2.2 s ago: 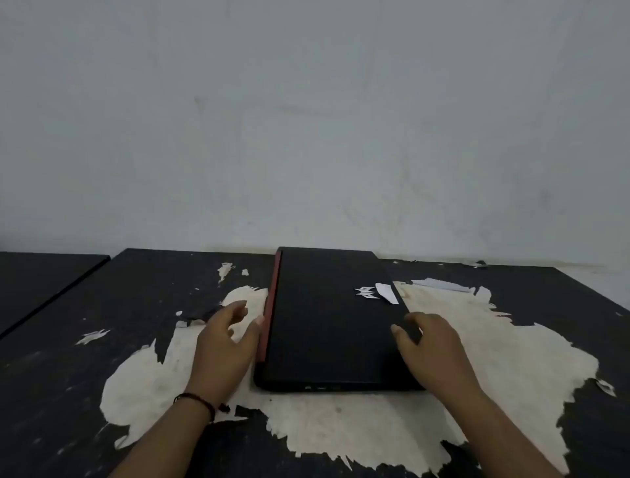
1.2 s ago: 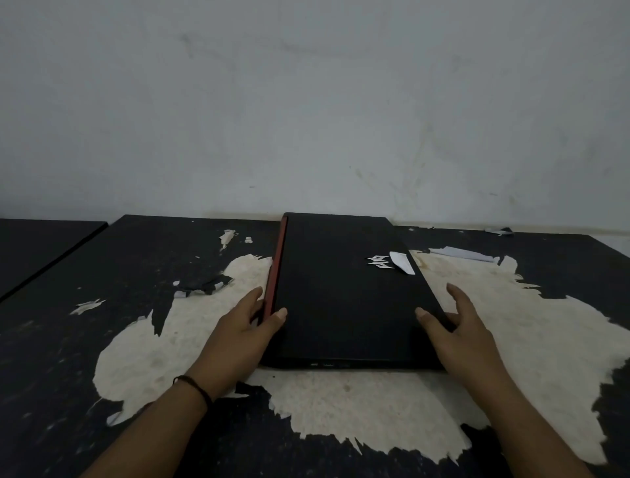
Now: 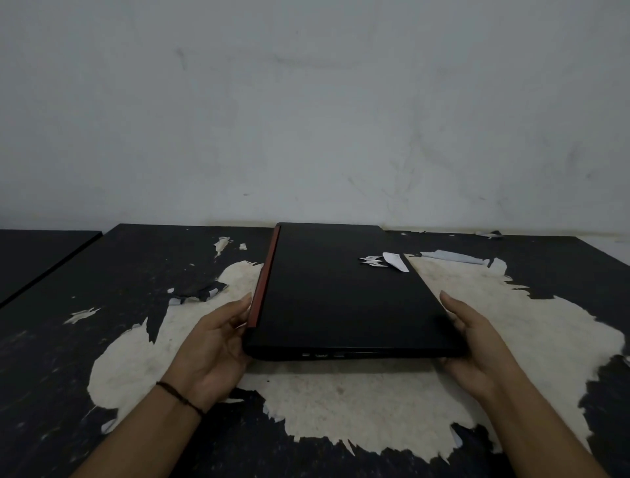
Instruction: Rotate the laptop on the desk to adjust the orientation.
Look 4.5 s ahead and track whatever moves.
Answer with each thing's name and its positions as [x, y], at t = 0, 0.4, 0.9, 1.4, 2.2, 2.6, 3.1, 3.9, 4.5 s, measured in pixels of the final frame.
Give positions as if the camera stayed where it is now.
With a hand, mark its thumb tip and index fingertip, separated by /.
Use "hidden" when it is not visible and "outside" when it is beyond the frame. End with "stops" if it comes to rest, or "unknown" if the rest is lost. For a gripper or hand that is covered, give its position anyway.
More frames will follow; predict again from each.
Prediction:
black laptop with red hinge strip: [340, 280] [337, 288] [339, 288] [336, 292] [335, 295] [335, 289] [317, 276] [307, 281] [314, 273]
left hand: [252, 298]/[269, 299] [248, 303]/[267, 312] [251, 313]/[269, 304] [230, 298]/[251, 294] [289, 334]/[288, 309] [284, 308]/[291, 293] [256, 285]/[262, 277] [256, 311]/[246, 286] [247, 284]/[250, 270]
right hand: [437, 293]/[411, 297] [412, 309]/[392, 310] [411, 319]/[392, 316] [402, 322]/[388, 317] [384, 340]/[375, 326] [395, 316]/[375, 311] [417, 285]/[397, 289] [398, 292]/[387, 284] [399, 288]/[394, 278]

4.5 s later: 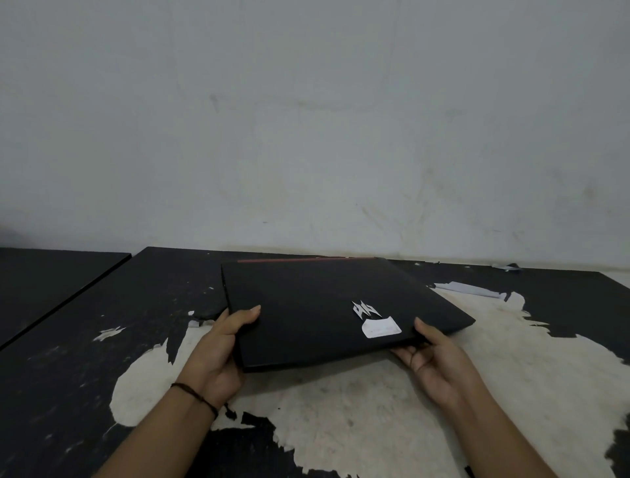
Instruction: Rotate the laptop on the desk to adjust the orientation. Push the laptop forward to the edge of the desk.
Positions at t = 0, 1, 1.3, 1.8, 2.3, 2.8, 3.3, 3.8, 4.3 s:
black laptop with red hinge strip: [327, 302] [347, 288] [338, 284] [332, 284] [331, 285] stops
left hand: [263, 311]/[266, 297] [270, 306]/[273, 290] [255, 303]/[256, 289] [248, 300]/[252, 291] [245, 292]/[240, 305] [246, 292]/[239, 302] [263, 275]/[241, 303] [260, 276]/[238, 299] [259, 276]/[239, 293]
right hand: [411, 319]/[406, 310] [412, 312]/[408, 302] [398, 312]/[390, 308] [390, 305]/[378, 322] [382, 321]/[372, 334] [377, 328]/[377, 353] [425, 296]/[442, 308] [414, 290]/[431, 321] [409, 289]/[426, 316]

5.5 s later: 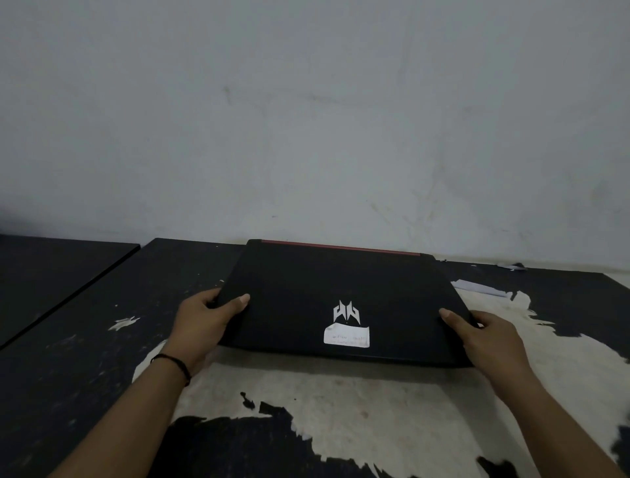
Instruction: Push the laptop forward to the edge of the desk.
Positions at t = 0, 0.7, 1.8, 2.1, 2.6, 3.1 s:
black laptop with red hinge strip: [342, 297] [357, 350] [349, 415] [346, 417] [345, 421] [348, 424]
left hand: [249, 294]/[246, 291] [217, 358]/[216, 343] [210, 433]/[198, 405] [218, 432]/[199, 407] [229, 398]/[197, 443] [231, 403]/[177, 448]
right hand: [443, 306]/[452, 314] [503, 372]/[514, 369] [504, 445]/[521, 429] [503, 446]/[511, 434] [509, 441]/[510, 431] [505, 442]/[513, 477]

